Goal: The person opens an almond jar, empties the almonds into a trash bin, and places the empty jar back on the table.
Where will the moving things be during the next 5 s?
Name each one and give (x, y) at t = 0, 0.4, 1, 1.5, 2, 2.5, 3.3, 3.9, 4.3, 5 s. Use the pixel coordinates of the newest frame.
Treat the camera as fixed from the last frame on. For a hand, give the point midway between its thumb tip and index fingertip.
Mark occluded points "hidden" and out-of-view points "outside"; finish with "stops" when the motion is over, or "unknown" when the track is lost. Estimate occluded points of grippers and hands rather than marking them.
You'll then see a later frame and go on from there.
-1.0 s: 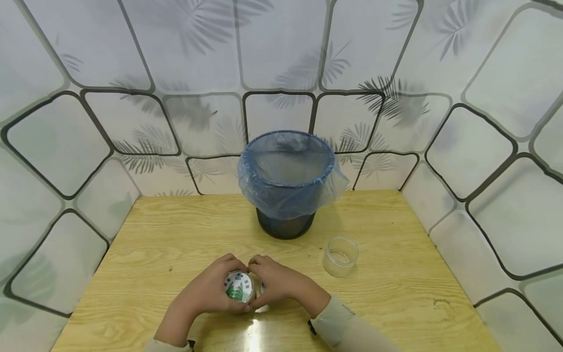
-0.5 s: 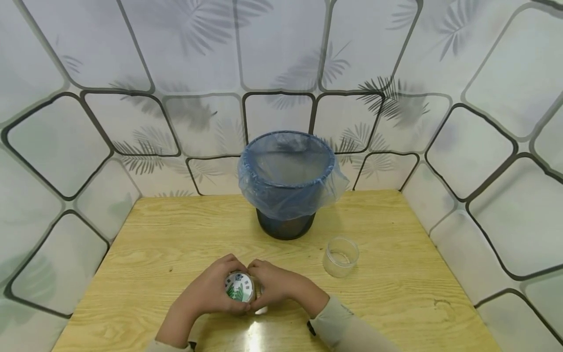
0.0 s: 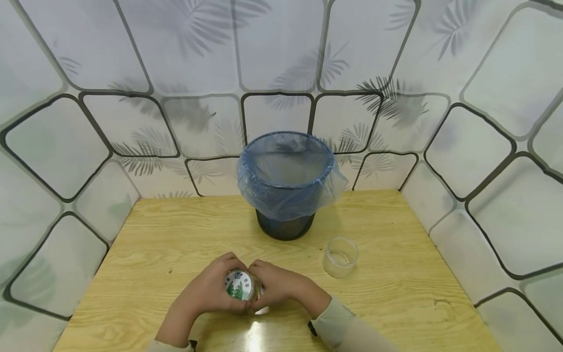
clear plastic almond jar: (253, 287) (255, 286) (256, 284) (258, 282) (261, 280) (262, 278) (266, 279) stops
jar lid with green and white label: (239, 286) (240, 283) (241, 281) (243, 278) (244, 277) (246, 276) (249, 277) stops
left hand: (251, 289) (252, 288) (253, 284) (255, 280) (257, 278) (257, 277) (260, 275) stops
right hand: (246, 294) (244, 295) (244, 291) (244, 286) (246, 282) (250, 280) (254, 280) stops

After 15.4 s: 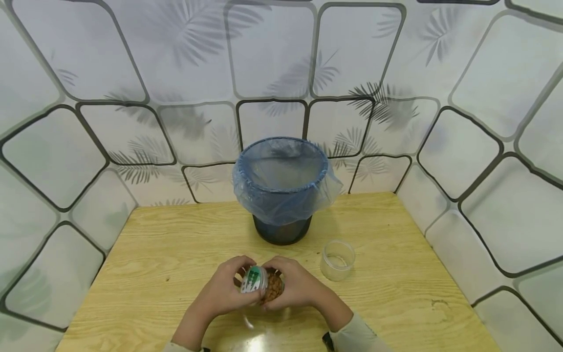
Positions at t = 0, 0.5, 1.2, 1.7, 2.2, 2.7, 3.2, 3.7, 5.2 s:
jar lid with green and white label: (254, 281) (254, 282) (254, 283) (253, 281) (253, 281) (253, 281) (252, 282) (251, 283) (237, 282)
left hand: (262, 278) (265, 278) (265, 279) (263, 277) (263, 277) (264, 278) (262, 278) (262, 281) (245, 283)
right hand: (259, 289) (260, 288) (260, 288) (259, 288) (258, 289) (259, 289) (263, 288) (267, 285) (268, 281)

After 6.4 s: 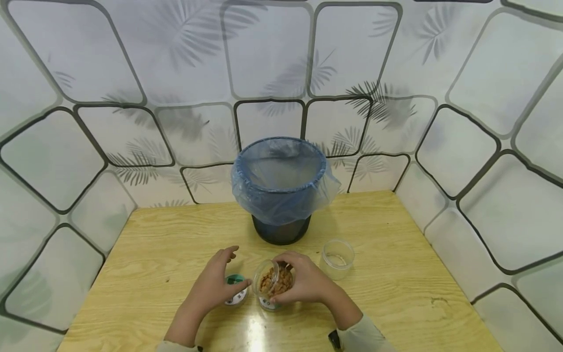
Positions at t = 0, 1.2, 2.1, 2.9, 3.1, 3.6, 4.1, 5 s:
left hand: (246, 263) (248, 245) (253, 231) (254, 219) (255, 215) (256, 207) (260, 203) (260, 191)

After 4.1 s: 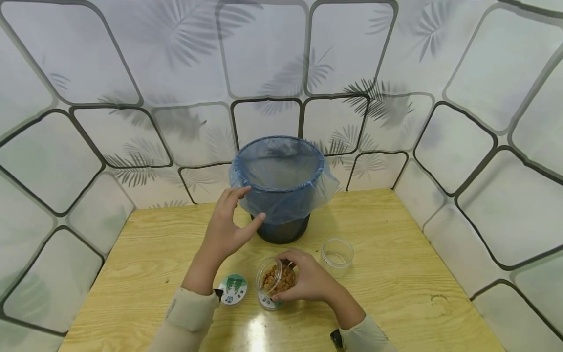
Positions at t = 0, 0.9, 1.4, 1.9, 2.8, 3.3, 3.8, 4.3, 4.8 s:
left hand: (258, 202) (258, 190) (260, 184) (262, 179) (265, 163) (275, 156) unknown

